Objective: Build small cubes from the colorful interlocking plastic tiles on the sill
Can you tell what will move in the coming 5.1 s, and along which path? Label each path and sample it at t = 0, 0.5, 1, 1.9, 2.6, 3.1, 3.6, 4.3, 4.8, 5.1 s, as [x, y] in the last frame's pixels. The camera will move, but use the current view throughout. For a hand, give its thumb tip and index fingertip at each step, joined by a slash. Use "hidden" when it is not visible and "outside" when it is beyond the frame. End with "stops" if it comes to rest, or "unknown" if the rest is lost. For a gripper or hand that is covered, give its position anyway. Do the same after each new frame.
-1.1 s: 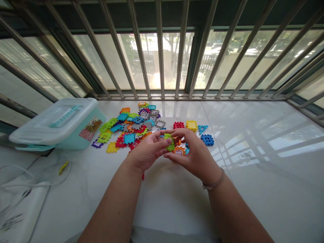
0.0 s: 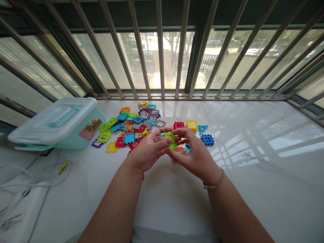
lime green lattice tile stack: [171, 141] [171, 141] [172, 142] [171, 143] [171, 142] [171, 143] [172, 143] [182, 136] [224, 130] [226, 133]
left hand: [172, 139]/[172, 131] [173, 138]/[173, 132] [175, 138]/[171, 138] [175, 140]/[169, 140] [177, 141]/[171, 144] [177, 141]/[168, 144] [177, 141]/[171, 143] [174, 134]/[171, 140] [173, 134]/[168, 139] [173, 134]/[168, 139]
right hand: [169, 151]/[173, 135] [170, 151]/[174, 136] [170, 150]/[173, 137] [170, 150]/[172, 139] [172, 150]/[172, 139] [170, 150]/[171, 140] [170, 150]/[171, 139] [182, 143]/[184, 131] [218, 133]/[227, 126] [222, 136]/[231, 131]

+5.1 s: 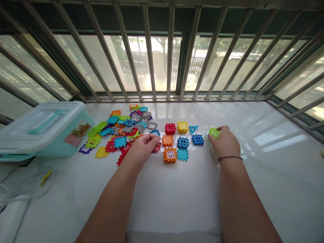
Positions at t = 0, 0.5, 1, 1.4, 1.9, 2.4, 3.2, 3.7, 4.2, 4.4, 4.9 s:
lime green lattice tile stack: [214, 133] [207, 152] [200, 155] [199, 154] [199, 154] [198, 154] stops
red window tile: [157, 146] [157, 146] [157, 146] [157, 146] [157, 146] [154, 145] [154, 144] [154, 143] [153, 145] [153, 143] [152, 137]
left hand: [163, 136]/[159, 141] [163, 137]/[159, 141] [162, 137]/[159, 142] [160, 139]/[158, 143] [159, 139]/[157, 143] [158, 148]/[154, 142] [150, 149]/[151, 148] [148, 149]/[150, 148] [149, 149]/[150, 148] [147, 147]/[148, 146] [147, 140]/[147, 142]
right hand: [211, 135]/[219, 130] [207, 155]/[210, 149] [203, 160]/[202, 153] [203, 158]/[202, 151] [203, 159]/[203, 152] [194, 142]/[195, 147] [163, 155]/[169, 160] [162, 155]/[168, 161] stops

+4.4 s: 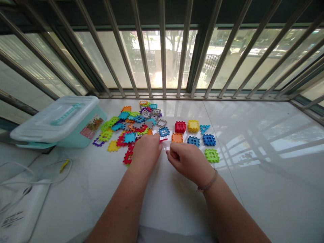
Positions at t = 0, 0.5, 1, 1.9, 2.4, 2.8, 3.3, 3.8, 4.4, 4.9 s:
red window tile: [163, 140] [161, 134] [160, 130] [159, 129] [171, 132] [172, 135] [165, 140] [169, 138] stops
left hand: [156, 143]/[157, 143] [156, 137]/[157, 139] [155, 133]/[156, 134] [160, 132]/[156, 137] [173, 136]/[169, 137] [172, 132]/[171, 127] [164, 135]/[168, 131] [166, 132]/[165, 131] [160, 154]/[159, 146] [160, 152]/[157, 151]
right hand: [171, 153]/[178, 159] [170, 153]/[178, 158] [171, 152]/[179, 158] [172, 150]/[177, 154] [176, 138]/[178, 140] [177, 142]/[175, 143] [170, 147]/[171, 135] [173, 145]/[173, 135] stops

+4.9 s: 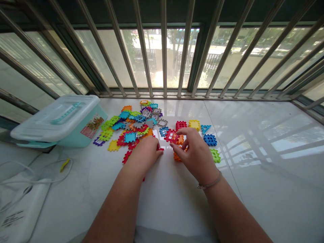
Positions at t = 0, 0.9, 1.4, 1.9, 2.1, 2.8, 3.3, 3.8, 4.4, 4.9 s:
red window tile: [172, 137] [171, 138] [169, 141] [168, 142] stops
red window tile: [160, 149] [163, 142] [165, 142] [164, 143] stops
left hand: [161, 152]/[158, 151] [165, 146]/[161, 147] [164, 147]/[162, 147] [164, 148]/[163, 146] [163, 149]/[162, 147] [163, 149]/[162, 147] stops
right hand: [174, 144]/[176, 136] [172, 145]/[175, 137] [171, 147]/[173, 139] [170, 149]/[172, 141] [169, 149]/[171, 142] [169, 150]/[170, 143] stops

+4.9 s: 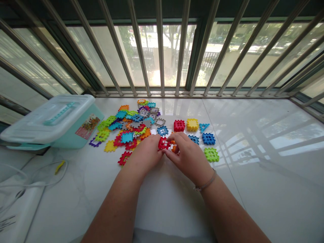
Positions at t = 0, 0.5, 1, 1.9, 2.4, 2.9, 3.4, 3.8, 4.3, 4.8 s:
red window tile: [165, 144] [165, 142] [165, 140] [165, 139] [167, 142] [168, 139] [168, 138] [170, 136] [175, 136] [167, 136]
red window tile: [161, 145] [160, 143] [160, 140] [158, 137] [158, 138] [163, 139] [163, 139] [162, 137] [162, 136] [156, 134]
left hand: [158, 150]/[160, 148] [157, 145]/[159, 146] [157, 141]/[158, 140] [158, 135]/[157, 136] [160, 138]/[159, 140] [167, 133]/[163, 135] [170, 133]/[167, 134] [171, 133]/[167, 134] [168, 129]/[167, 134] [168, 129]/[165, 136]
right hand: [167, 150]/[167, 144] [167, 148]/[168, 143] [167, 147]/[169, 142] [169, 146]/[170, 142] [168, 147]/[169, 143] [168, 145]/[171, 143] [166, 147]/[167, 145] [168, 145]/[170, 139] [178, 133]/[179, 135] [169, 139]/[173, 142]

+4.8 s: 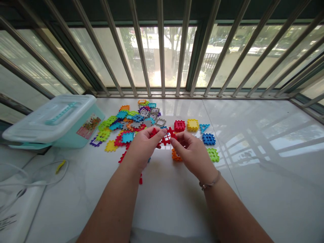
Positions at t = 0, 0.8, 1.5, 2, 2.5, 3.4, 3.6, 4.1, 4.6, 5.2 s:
red window tile: [168, 136] [167, 132] [169, 134] [170, 131] [169, 138] [169, 133] [169, 132] [164, 132] [176, 124] [180, 124]
red window tile: [156, 134] [163, 132] [166, 134] [166, 132] [166, 143] [167, 135] [166, 133] [162, 133] [175, 125] [179, 125]
left hand: [169, 129]/[166, 136] [169, 130]/[168, 135] [172, 132]/[171, 138] [172, 132]/[171, 138] [175, 131]/[174, 139] [168, 129]/[168, 136] [169, 130]/[169, 137] [164, 129]/[164, 138] [163, 126]/[165, 134] [161, 126]/[162, 134]
right hand: [170, 139]/[173, 142] [168, 142]/[176, 129] [169, 143]/[173, 134] [171, 139]/[179, 128] [176, 140]/[173, 137] [170, 141]/[174, 133] [169, 140]/[175, 133] [165, 140]/[170, 133] [177, 132]/[184, 130] [182, 125]/[187, 128]

